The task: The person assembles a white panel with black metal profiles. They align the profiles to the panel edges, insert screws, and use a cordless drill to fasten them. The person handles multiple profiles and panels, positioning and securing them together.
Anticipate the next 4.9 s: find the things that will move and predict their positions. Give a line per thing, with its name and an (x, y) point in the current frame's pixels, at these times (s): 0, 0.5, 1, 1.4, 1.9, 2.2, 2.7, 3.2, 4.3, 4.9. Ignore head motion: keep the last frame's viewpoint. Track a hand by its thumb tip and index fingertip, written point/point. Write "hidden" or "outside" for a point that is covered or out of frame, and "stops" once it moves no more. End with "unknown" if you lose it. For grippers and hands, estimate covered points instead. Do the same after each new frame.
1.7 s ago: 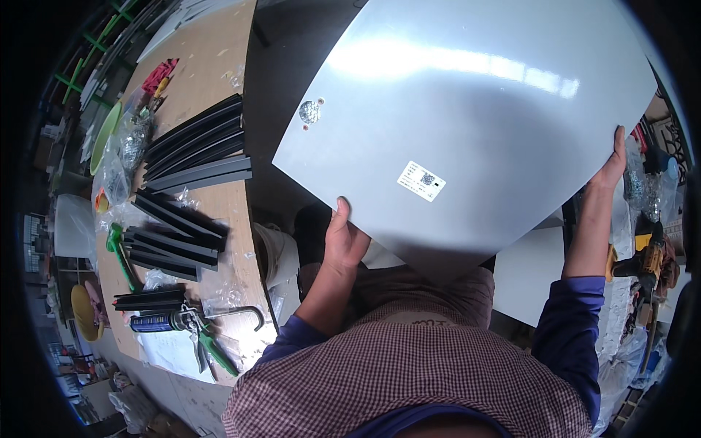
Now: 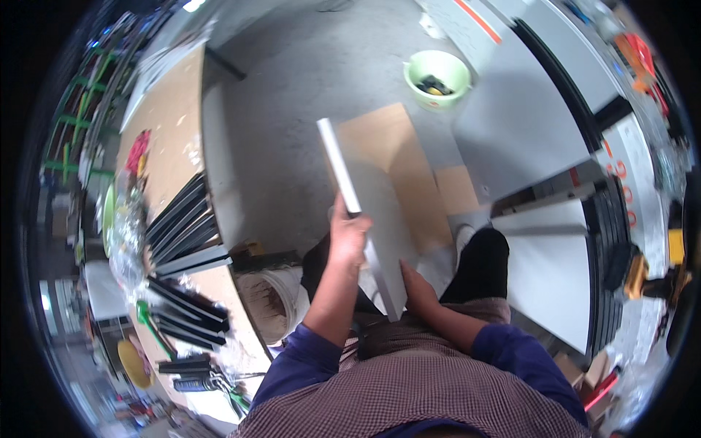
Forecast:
white panel: (367, 214) (383, 212) (391, 221) (398, 214) (394, 210) (391, 214) (370, 244) (366, 256) (359, 245) (405, 200)
black metal profile: (188, 303) (188, 303) (188, 303) (188, 303) (188, 303) (188, 303) (188, 303) (188, 303) (319, 320) (441, 202)
long black metal profile: hidden hidden hidden (180, 230) (175, 243) (166, 258) (178, 253) (173, 240) stops
left hand: (372, 220)/(362, 185) (423, 220)/(410, 205) (263, 334)/(263, 328) (187, 229)/(186, 222) (183, 235)/(179, 225) (176, 254)/(171, 243) (186, 266)/(187, 255) (175, 292)/(177, 304) (336, 238)/(442, 308) (452, 295)/(416, 245)
right hand: (405, 290)/(405, 260) (412, 289)/(426, 250) (443, 280)/(446, 242) (453, 259)/(459, 230) (470, 235)/(472, 205) (471, 229)/(472, 203) (440, 247)/(434, 218) (436, 272)/(426, 247) (447, 260)/(441, 227) (464, 211)/(468, 203)

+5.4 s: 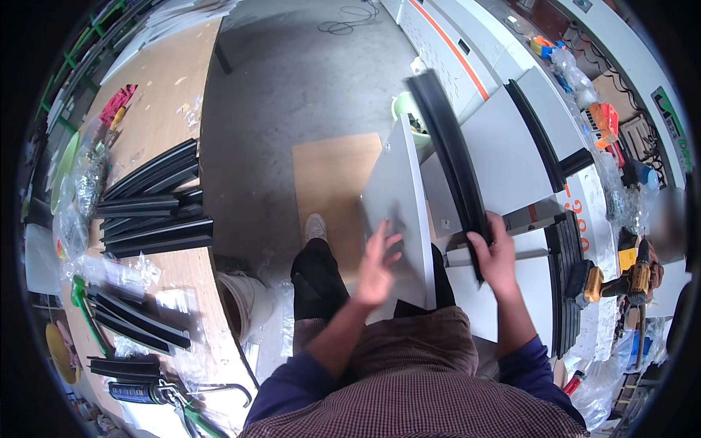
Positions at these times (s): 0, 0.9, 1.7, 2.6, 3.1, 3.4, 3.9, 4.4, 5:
black metal profile: (455, 170) (449, 197) (441, 209) (435, 223) (426, 211) (425, 211) (435, 221) (431, 208) (438, 190)
left hand: (392, 262)/(383, 220) (402, 273)/(364, 228) (430, 307)/(421, 255) (432, 302)/(420, 248) (443, 310)/(445, 271) (445, 308)/(446, 274) (443, 306)/(443, 276) (448, 308)/(446, 279) (458, 315)/(460, 285)
right hand: (470, 232)/(482, 215) (491, 234)/(501, 230) (444, 226)/(454, 228) (432, 225)/(447, 218) (438, 229)/(450, 218) (439, 227)/(452, 223) (437, 227)/(452, 223) (442, 232)/(455, 226) (456, 243)/(462, 229)

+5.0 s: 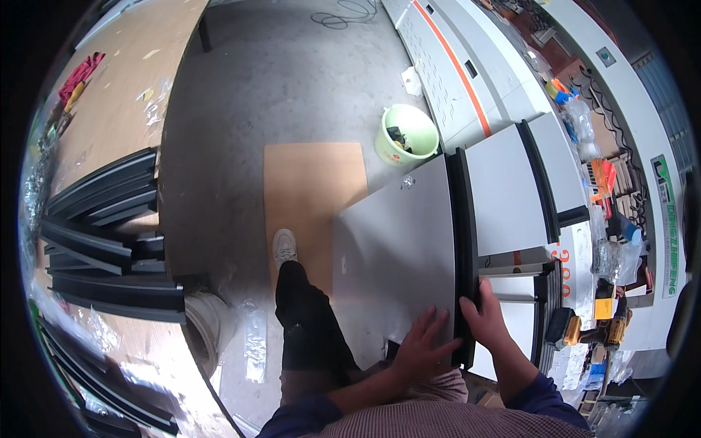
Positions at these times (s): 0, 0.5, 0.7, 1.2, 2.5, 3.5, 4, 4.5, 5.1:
white panel: (400, 263) (400, 257) (400, 254) (412, 266) (433, 283) (413, 313) stops
black metal profile: (464, 254) (464, 252) (463, 250) (458, 261) (504, 270) (214, 436) outside outside outside
left hand: (453, 365)/(460, 339) (447, 369)/(458, 343) (447, 370)/(457, 345) (444, 362)/(449, 338) (432, 341)/(424, 304) outside/(238, 425) outside unknown
right hand: (462, 300)/(468, 284) (459, 142)/(438, 155) (462, 144)/(440, 156) (461, 156)/(443, 158) (498, 321)/(489, 299) (349, 432)/(331, 416) (360, 409)/(344, 402) (349, 415)/(336, 408) (352, 413)/(338, 407)

